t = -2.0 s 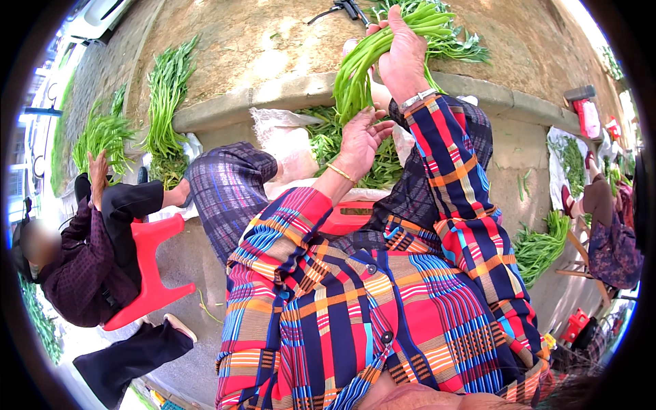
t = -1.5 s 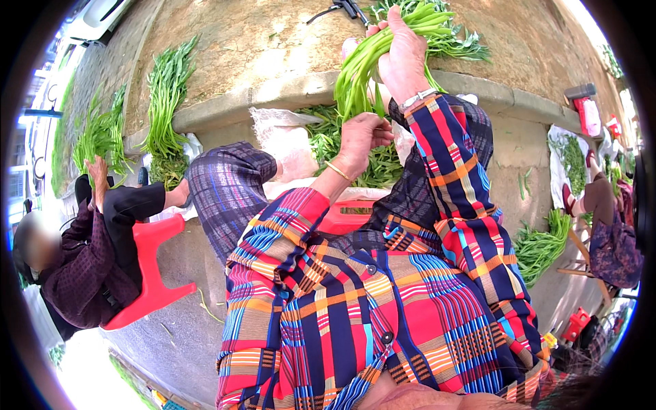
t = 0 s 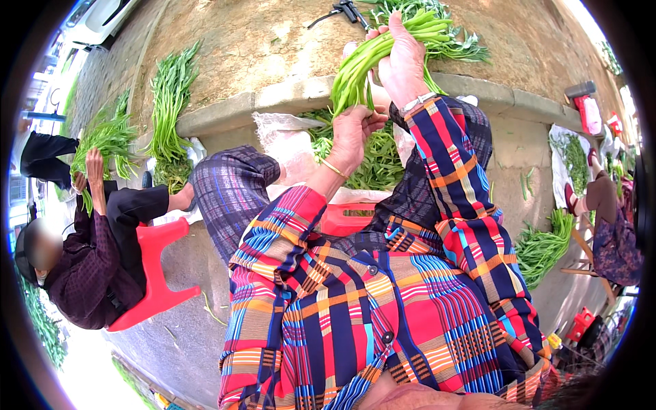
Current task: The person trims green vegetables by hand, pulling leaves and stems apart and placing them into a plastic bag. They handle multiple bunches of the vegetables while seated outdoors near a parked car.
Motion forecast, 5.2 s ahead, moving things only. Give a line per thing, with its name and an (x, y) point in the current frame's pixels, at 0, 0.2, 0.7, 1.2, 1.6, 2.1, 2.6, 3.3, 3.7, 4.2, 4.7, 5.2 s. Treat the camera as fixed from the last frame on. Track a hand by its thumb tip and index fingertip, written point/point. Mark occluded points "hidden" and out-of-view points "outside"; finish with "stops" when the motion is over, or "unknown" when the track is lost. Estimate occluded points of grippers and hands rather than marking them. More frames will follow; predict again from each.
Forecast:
left hand: (369, 110)/(379, 110) (372, 115)/(382, 118) (364, 97)/(372, 94) (355, 100)/(362, 100) (369, 108)/(378, 113) (374, 108)/(377, 106) (365, 99)/(374, 107) (364, 96)/(369, 97) (371, 101)/(377, 102) (373, 100)/(376, 103) (373, 102)/(376, 105) (375, 103)/(380, 107)
right hand: (397, 15)/(388, 26) (401, 14)/(390, 25) (400, 14)/(390, 24) (398, 16)/(385, 27) (406, 20)/(395, 30) (406, 25)/(398, 32) (402, 26)/(395, 34) (406, 25)/(399, 33) (406, 24)/(401, 32) (410, 25)/(400, 34) (408, 26)/(402, 33) (414, 26)/(403, 34)

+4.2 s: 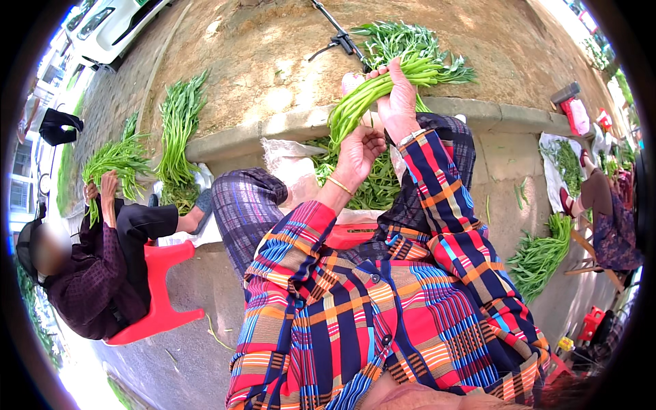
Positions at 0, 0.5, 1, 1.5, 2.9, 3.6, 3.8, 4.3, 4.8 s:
left hand: (369, 127)/(372, 130) (369, 129)/(372, 132) (371, 130)/(375, 133) (358, 117)/(365, 112) (381, 136)/(388, 140) (313, 114)/(320, 114) (312, 126)/(317, 123) (352, 139)/(350, 141) (324, 124)/(330, 133)
right hand: (398, 58)/(391, 66) (397, 59)/(392, 66) (401, 59)/(393, 66) (393, 61)/(389, 64) (394, 61)/(390, 68) (414, 56)/(403, 64) (415, 54)/(402, 62) (410, 56)/(398, 64) (401, 60)/(394, 68)

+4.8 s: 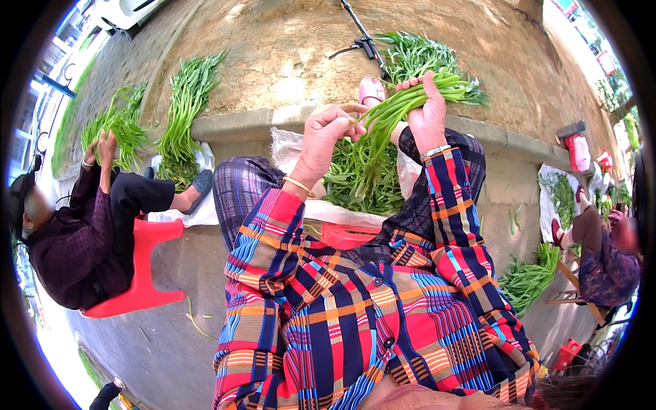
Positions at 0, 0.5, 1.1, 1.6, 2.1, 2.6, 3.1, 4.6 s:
left hand: (349, 120)/(352, 131) (359, 130)/(356, 117) (361, 127)/(364, 124) (373, 134)/(370, 125) (373, 136)/(371, 125) (371, 132)/(373, 120) stops

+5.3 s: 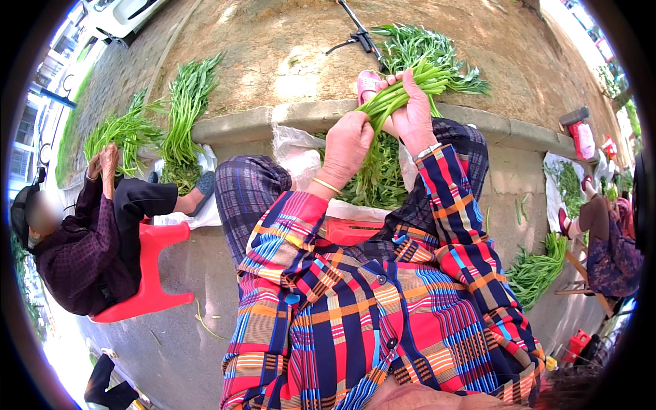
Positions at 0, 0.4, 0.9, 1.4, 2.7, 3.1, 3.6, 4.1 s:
bunch of green vegetable stalks: (385, 101) (386, 102) (384, 102) (386, 101) (369, 110) (353, 121) stops
left hand: (365, 122)/(365, 117) (368, 125)/(372, 124) (362, 128)/(368, 128) (366, 133)/(373, 123) (331, 108)/(327, 85) (368, 133)/(360, 90) (368, 136)/(356, 107) (362, 123)/(356, 91)
right hand: (411, 70)/(402, 79) (410, 70)/(402, 79) (405, 71)/(402, 74) (405, 71)/(399, 74) (359, 99)/(363, 99) (333, 129)/(337, 110) (331, 135)/(331, 122) (329, 131)/(333, 118)

